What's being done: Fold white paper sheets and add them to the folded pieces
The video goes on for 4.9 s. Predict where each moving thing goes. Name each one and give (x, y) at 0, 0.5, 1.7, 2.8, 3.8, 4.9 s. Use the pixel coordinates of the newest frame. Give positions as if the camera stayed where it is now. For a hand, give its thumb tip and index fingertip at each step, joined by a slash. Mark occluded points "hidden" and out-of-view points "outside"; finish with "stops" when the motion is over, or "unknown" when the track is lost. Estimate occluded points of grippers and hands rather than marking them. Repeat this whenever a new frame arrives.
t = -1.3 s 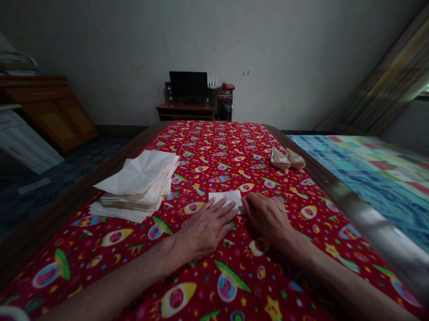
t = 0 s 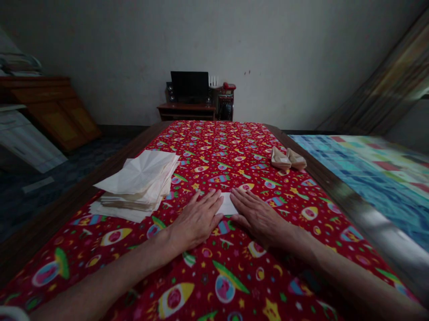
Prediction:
left hand: (222, 216)/(225, 200) (214, 227)/(220, 207) (216, 196)/(220, 174) (217, 222)/(225, 219) (226, 212)/(220, 218) (226, 214)/(221, 219)
right hand: (233, 220)/(229, 198) (241, 239)/(232, 213) (248, 201)/(247, 203) (242, 225)/(238, 225) (244, 214)/(244, 219) (255, 238)/(241, 224)

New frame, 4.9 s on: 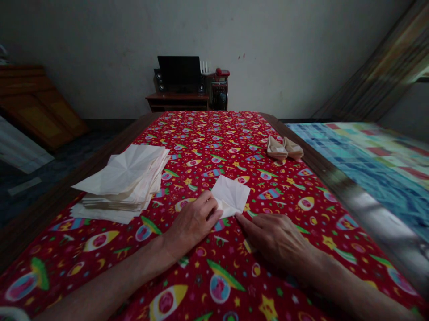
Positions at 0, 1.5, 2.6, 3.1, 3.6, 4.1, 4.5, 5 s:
left hand: (220, 209)/(216, 214) (219, 209)/(224, 198) (212, 238)/(223, 220) (207, 231)/(215, 223) (219, 219)/(224, 216) (213, 195)/(216, 194) (205, 212)/(220, 207) (194, 222)/(218, 206)
right hand: (251, 232)/(236, 218) (250, 229)/(239, 219) (250, 226)/(241, 220) (248, 224)/(241, 221) (247, 203)/(245, 203) (242, 200)/(237, 193) (238, 232)/(228, 223) (245, 216)/(232, 212)

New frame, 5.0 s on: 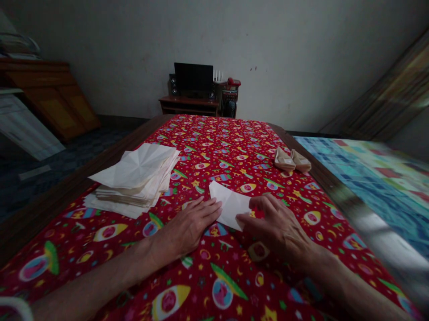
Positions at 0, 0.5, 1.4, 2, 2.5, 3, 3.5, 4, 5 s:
white paper sheet: (230, 205) (226, 203) (223, 199) (223, 199) (222, 197) (227, 200) stops
left hand: (199, 224)/(224, 211) (206, 223)/(224, 212) (207, 223)/(227, 214) (208, 226)/(226, 217) (207, 229)/(229, 219) (207, 230)/(229, 217) (210, 227)/(230, 216) (227, 210)/(234, 208) (219, 201)/(223, 187)
right hand: (250, 223)/(238, 218) (238, 216)/(235, 223) (232, 204)/(237, 208) (230, 204)/(237, 208) (233, 211)/(227, 203) (235, 253)/(229, 215) (248, 239)/(241, 216) (238, 209)/(245, 213) (245, 207)/(246, 204)

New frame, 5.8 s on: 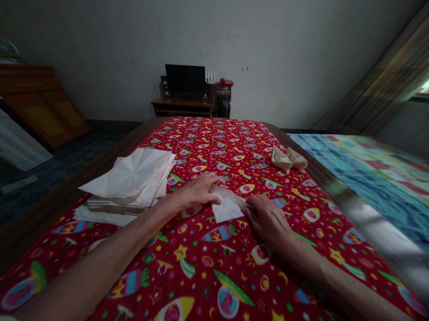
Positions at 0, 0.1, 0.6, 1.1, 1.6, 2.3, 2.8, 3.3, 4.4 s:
white paper sheet: (227, 205) (227, 205) (227, 206) (227, 203) (230, 205) (228, 203) (228, 204) (228, 203) (232, 187)
left hand: (219, 201)/(223, 187) (221, 200)/(223, 188) (219, 194)/(221, 195) (214, 196)/(216, 200) (217, 210)/(230, 201) (225, 228)/(229, 206) (210, 202)/(213, 197) (215, 200)/(216, 184) (217, 187)/(222, 188)
right hand: (246, 208)/(247, 211) (246, 208)/(247, 211) (246, 209)/(247, 218) (247, 218)/(241, 215) (248, 224)/(241, 219) (251, 232)/(235, 216) (252, 231)/(244, 226) (243, 213)/(248, 201) (250, 190)/(249, 194)

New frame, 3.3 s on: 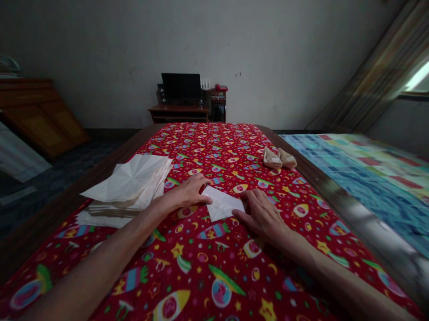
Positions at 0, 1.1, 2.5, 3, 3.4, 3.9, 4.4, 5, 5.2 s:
white paper sheet: (222, 203) (224, 188) (220, 197) stops
left hand: (210, 201)/(211, 186) (210, 188)/(215, 189) (205, 198)/(198, 203) (206, 197)/(206, 190) (216, 218)/(229, 207) (217, 226)/(229, 207) (219, 225)/(228, 206) (202, 223)/(209, 205) (197, 217)/(204, 205)
right hand: (236, 212)/(241, 201) (241, 189)/(240, 193) (237, 200)/(242, 206) (236, 202)/(242, 206) (237, 201)/(241, 205) (240, 200)/(239, 196) (230, 231)/(223, 206) (244, 230)/(236, 210) (242, 220)/(236, 212)

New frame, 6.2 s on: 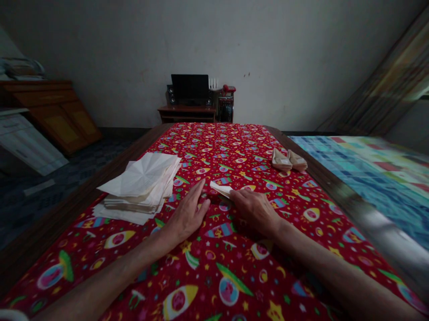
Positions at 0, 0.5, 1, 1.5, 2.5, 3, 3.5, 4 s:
white paper sheet: (224, 190) (227, 186) (230, 190) (229, 198) (229, 201) (231, 209) stops
left hand: (208, 200)/(206, 180) (232, 191)/(227, 181) (226, 195)/(228, 191) (224, 192)/(227, 196) (221, 196)/(227, 196) (224, 214)/(230, 210) (222, 215)/(228, 215) (226, 219)/(228, 212)
right hand: (237, 201)/(233, 202) (238, 197)/(234, 200) (236, 195)/(237, 194) (240, 197)/(238, 196) (241, 197)/(234, 196) (241, 207)/(239, 209) (237, 213)/(235, 214) (237, 214)/(236, 216)

